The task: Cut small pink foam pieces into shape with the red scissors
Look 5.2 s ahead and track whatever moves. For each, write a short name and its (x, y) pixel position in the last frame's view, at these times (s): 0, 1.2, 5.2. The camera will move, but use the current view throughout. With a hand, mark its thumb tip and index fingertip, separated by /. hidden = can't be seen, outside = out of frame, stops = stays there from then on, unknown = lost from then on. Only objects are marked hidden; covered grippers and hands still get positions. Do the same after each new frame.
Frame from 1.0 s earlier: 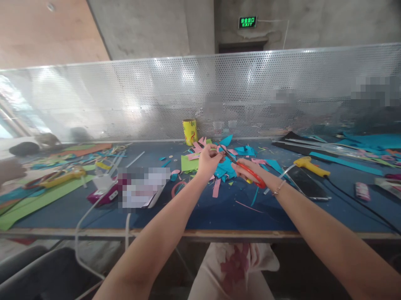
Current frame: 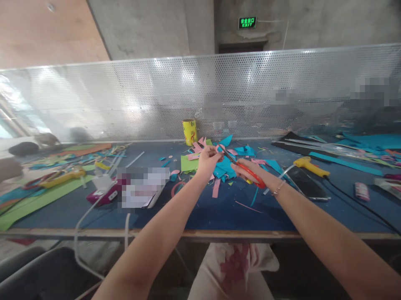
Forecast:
red-handled scissors: (239, 166) (247, 155) (277, 138)
small round pink foam piece with blue center: (220, 149) (230, 158) (258, 145)
left hand: (223, 154)/(218, 152) (234, 161)/(229, 162) unknown
right hand: (229, 167)/(238, 174) (232, 158)/(238, 159) (257, 147)/(263, 147)

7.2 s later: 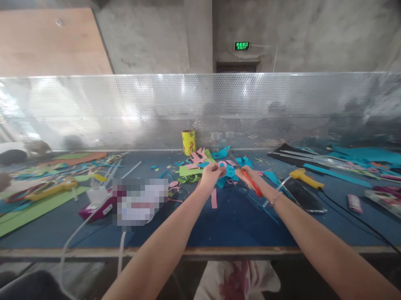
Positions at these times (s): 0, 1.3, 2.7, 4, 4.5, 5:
left hand: (228, 166)/(223, 169) (226, 164)/(220, 166) (225, 163)/(219, 164) (221, 162)/(220, 163) stops

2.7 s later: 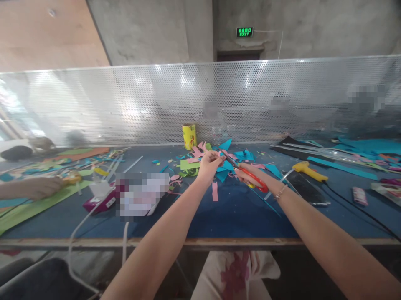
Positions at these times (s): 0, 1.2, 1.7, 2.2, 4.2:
small round pink foam piece with blue center: (222, 154) (224, 154) (224, 153) (225, 153) (226, 162)

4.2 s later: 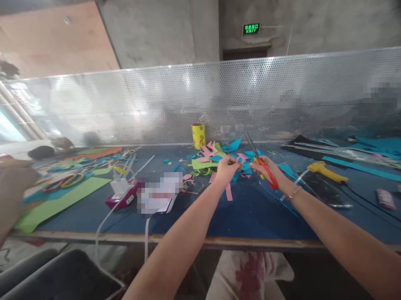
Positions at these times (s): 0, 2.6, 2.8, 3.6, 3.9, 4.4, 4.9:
red-handled scissors: hidden (257, 164) (255, 166) (252, 169) stops
small round pink foam piece with blue center: (239, 161) (245, 165) (238, 157) (235, 153) stops
left hand: (242, 163)/(236, 163) (249, 164)/(243, 167) (241, 157)/(236, 160) (238, 153)/(233, 156) (239, 154)/(234, 156) (237, 153)/(231, 155) (235, 152)/(231, 155)

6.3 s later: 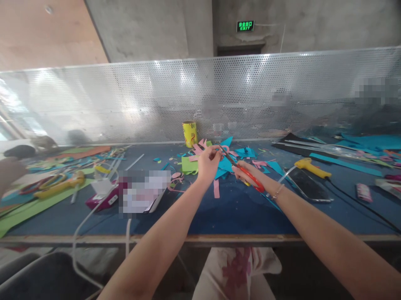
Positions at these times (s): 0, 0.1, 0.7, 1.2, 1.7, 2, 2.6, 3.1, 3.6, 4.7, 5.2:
red-handled scissors: (241, 167) (241, 168) (240, 168) (240, 168) (240, 168) (240, 168) (241, 166) (247, 156) (247, 156) (241, 162) (239, 167)
small round pink foam piece with blue center: (225, 150) (225, 150) (225, 149) (226, 149) (225, 150) (225, 150) (219, 148) (232, 159) (232, 161) (221, 152) (221, 152)
left hand: (221, 152)/(221, 149) (222, 153)/(222, 149) (222, 152)/(222, 150) (224, 152)/(217, 150) (223, 152)/(216, 152) (222, 153)/(219, 152) (219, 151)/(218, 150) (235, 161)/(229, 162) (236, 162)/(230, 164) (224, 153)/(220, 155) (225, 152)/(221, 155)
right hand: (229, 168)/(238, 175) (229, 168)/(237, 174) (229, 168)/(238, 175) (230, 168)/(238, 175) (230, 169)/(238, 175) (230, 169)/(238, 174) (231, 167)/(238, 169) (234, 161)/(241, 160) (234, 162)/(242, 160) (231, 165)/(241, 164) (228, 169)/(236, 172)

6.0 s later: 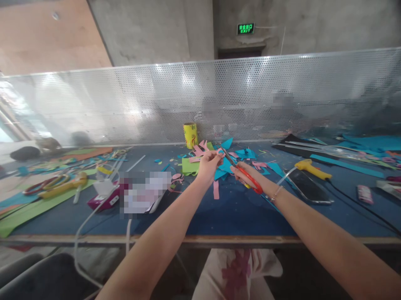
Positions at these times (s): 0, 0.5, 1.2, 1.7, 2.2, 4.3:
right hand: (228, 169)/(237, 175) (228, 169)/(235, 174) (228, 169)/(236, 176) (227, 168)/(237, 177) (227, 170)/(237, 177) (231, 164)/(238, 164)

